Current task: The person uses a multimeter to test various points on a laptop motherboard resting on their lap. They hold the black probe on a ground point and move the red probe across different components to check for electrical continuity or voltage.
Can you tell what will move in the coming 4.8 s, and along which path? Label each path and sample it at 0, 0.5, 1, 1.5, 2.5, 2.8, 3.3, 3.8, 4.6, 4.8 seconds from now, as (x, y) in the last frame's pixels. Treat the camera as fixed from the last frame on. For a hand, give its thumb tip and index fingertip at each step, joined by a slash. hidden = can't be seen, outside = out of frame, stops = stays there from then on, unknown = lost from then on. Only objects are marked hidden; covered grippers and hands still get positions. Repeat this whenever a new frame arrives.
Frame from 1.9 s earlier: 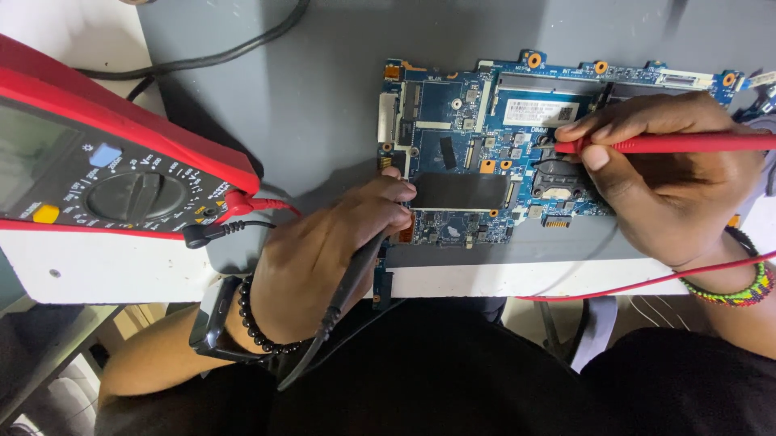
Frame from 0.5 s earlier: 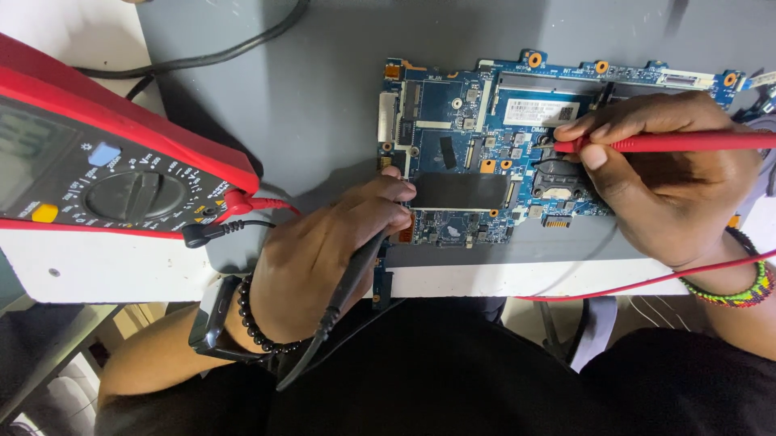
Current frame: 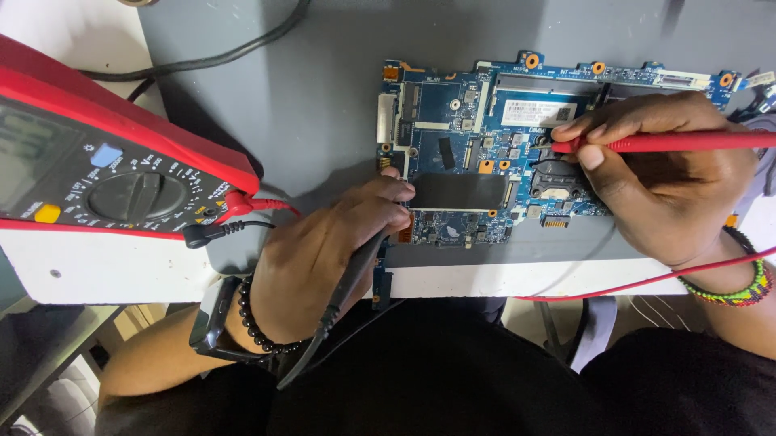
left hand: (375, 222)/(398, 205) (383, 217)/(396, 203) (372, 224)/(399, 208) (381, 216)/(397, 209) (382, 218)/(395, 208) (383, 216)/(397, 206) (383, 214)/(397, 206) (389, 221)/(399, 209) (390, 231)/(400, 205) (383, 224)/(396, 208)

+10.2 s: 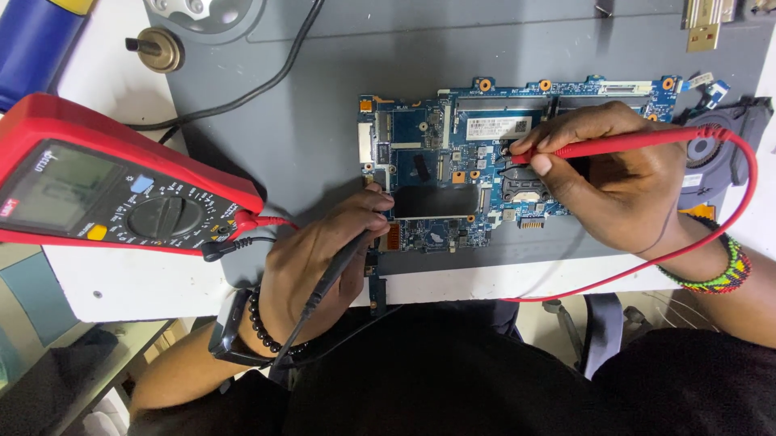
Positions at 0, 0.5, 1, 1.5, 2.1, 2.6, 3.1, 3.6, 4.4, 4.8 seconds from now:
red multimeter probe: (611, 144) (611, 144) (599, 148) (604, 146) (614, 138) (492, 187) (529, 121) (515, 136) (500, 161) (499, 168)
black multimeter probe: (336, 266) (336, 267) (342, 266) (341, 268) (350, 269) (337, 273) (344, 266) (355, 271) (363, 273) (362, 274)
left hand: (362, 225)/(380, 216) (364, 222)/(379, 214) (354, 234)/(384, 211) (341, 235)/(376, 217) (341, 253)/(378, 214) (356, 243)/(370, 235) (342, 246)/(378, 215) (357, 238)/(374, 226) (354, 235)/(372, 223) (352, 236)/(367, 221)
right hand: (533, 157)/(555, 146) (534, 156)/(552, 148) (530, 159)/(547, 150) (533, 157)/(550, 147) (535, 147)/(555, 137) (433, 173)/(436, 158) (452, 140)/(464, 128) (450, 143)/(459, 134) (450, 151)/(467, 148) (460, 152)/(463, 161)

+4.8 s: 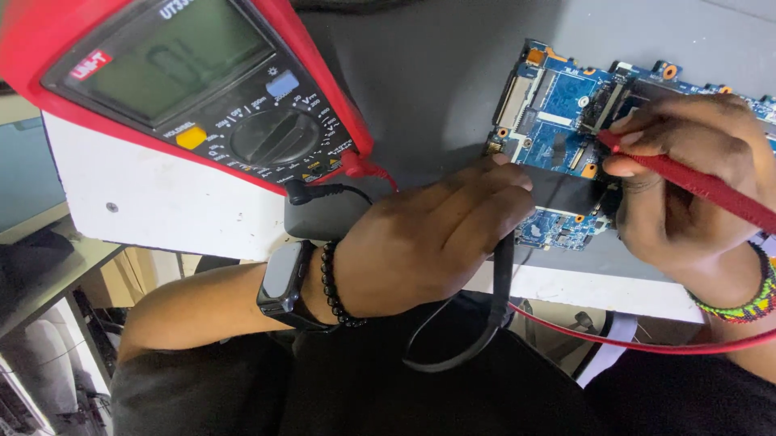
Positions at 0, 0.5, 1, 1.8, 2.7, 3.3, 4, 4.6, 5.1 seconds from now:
red multimeter probe: (686, 177) (606, 228) (584, 234) (579, 233) (577, 232) stops
left hand: (497, 216)/(524, 203) (498, 208)/(515, 200) (494, 206)/(510, 196) (498, 215)/(514, 197) (505, 216)/(519, 198) (506, 221)/(518, 202) (508, 229)/(519, 200) (510, 228)/(520, 198) (505, 231)/(521, 201)
right hand: (635, 145)/(630, 156) (569, 172)/(594, 172) (567, 188)/(585, 175) (561, 182)/(582, 172) (564, 175)/(581, 171) (563, 176)/(579, 175) (560, 182)/(578, 180) stops

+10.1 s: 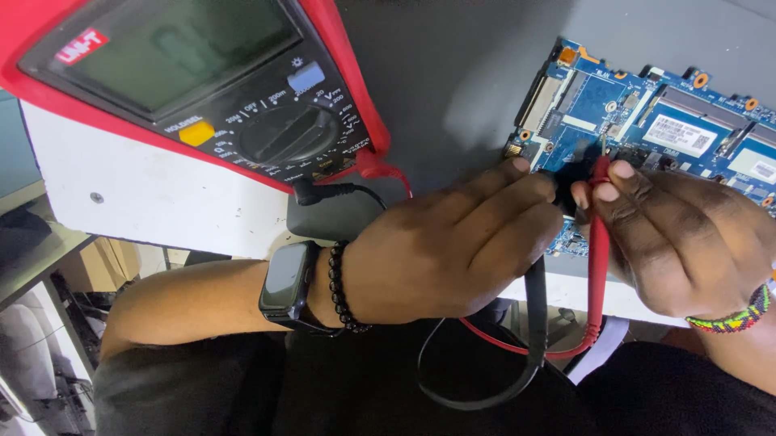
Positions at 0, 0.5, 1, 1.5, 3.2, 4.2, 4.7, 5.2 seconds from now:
red multimeter probe: (598, 246) (595, 246) (595, 250) (594, 247) (752, 129) (731, 141) stops
left hand: (546, 240)/(551, 212) (539, 240)/(552, 213) (541, 238)/(552, 210) (541, 249)/(554, 210) (531, 206)/(541, 215) (538, 229)/(544, 216) (538, 218)/(543, 215) (541, 218)/(542, 216)
right hand: (581, 193)/(604, 186) (582, 194)/(603, 188) (577, 196)/(600, 190) (577, 195)/(598, 189) (716, 136)/(726, 127) (699, 127)/(713, 129) (701, 127)/(710, 133) (698, 125)/(710, 127)

